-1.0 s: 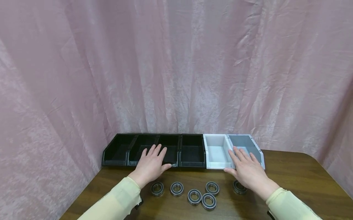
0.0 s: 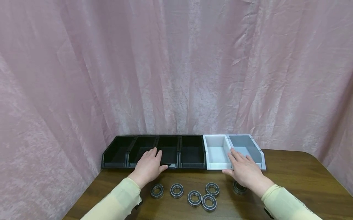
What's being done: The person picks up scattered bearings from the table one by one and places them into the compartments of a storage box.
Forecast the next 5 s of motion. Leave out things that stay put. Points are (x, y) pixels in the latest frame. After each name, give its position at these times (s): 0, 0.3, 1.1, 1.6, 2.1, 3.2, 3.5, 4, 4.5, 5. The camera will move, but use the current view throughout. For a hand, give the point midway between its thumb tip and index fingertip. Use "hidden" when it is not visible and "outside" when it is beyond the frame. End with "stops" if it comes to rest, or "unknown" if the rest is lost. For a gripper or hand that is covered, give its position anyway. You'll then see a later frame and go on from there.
row of joined black, white and grey storage bins: (179, 152) (180, 152) (184, 153) (187, 153) (189, 153) stops
right hand: (224, 162) (225, 162) (230, 165) (234, 165) (235, 166) (235, 166) (235, 167) (235, 167) (231, 170) (233, 178)

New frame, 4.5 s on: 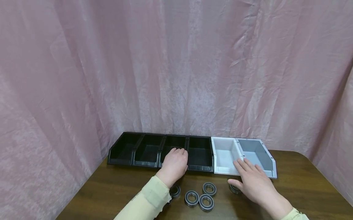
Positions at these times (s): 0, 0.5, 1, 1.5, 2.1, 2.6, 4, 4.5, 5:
right hand: (228, 170) (230, 178) (228, 184) (227, 187) (228, 191) (229, 192) (232, 191) stops

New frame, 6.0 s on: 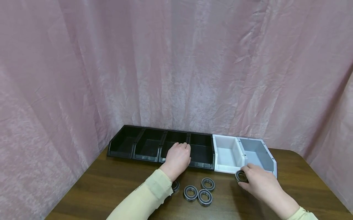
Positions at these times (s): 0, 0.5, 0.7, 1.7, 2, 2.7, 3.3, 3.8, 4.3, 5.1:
steel ball bearing: (242, 177) (252, 169) (254, 166) (254, 158) (254, 157) (251, 158) (249, 159) hidden hidden (251, 162)
right hand: (238, 179) (247, 170) (250, 167) (253, 161) stops

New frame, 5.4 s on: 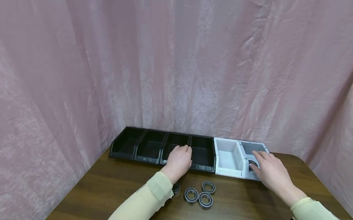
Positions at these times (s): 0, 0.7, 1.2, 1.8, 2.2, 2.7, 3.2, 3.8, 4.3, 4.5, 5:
right hand: (249, 158) (236, 164) (231, 166) (225, 169) (223, 172) (221, 177) (218, 180) (212, 184) (208, 188) stops

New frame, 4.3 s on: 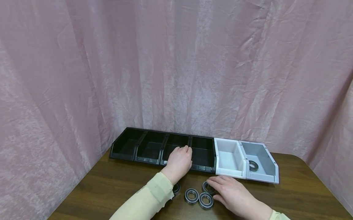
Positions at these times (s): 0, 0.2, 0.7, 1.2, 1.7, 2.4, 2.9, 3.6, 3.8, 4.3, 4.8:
steel ball bearing: (209, 188) (209, 188) (209, 188) (208, 188) (208, 188) (208, 187) (209, 185) (216, 176) (217, 175) (219, 172) (222, 168)
right hand: (208, 188) (207, 189) (205, 189) (205, 188) (206, 188) (206, 188) (207, 186) (212, 176) (213, 174) (215, 172) (217, 167)

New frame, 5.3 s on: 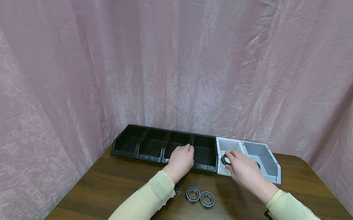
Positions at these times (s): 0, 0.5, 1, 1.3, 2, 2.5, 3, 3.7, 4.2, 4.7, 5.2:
steel ball bearing: (227, 160) (229, 155) (228, 153) (227, 153) (224, 156) (224, 158) stops

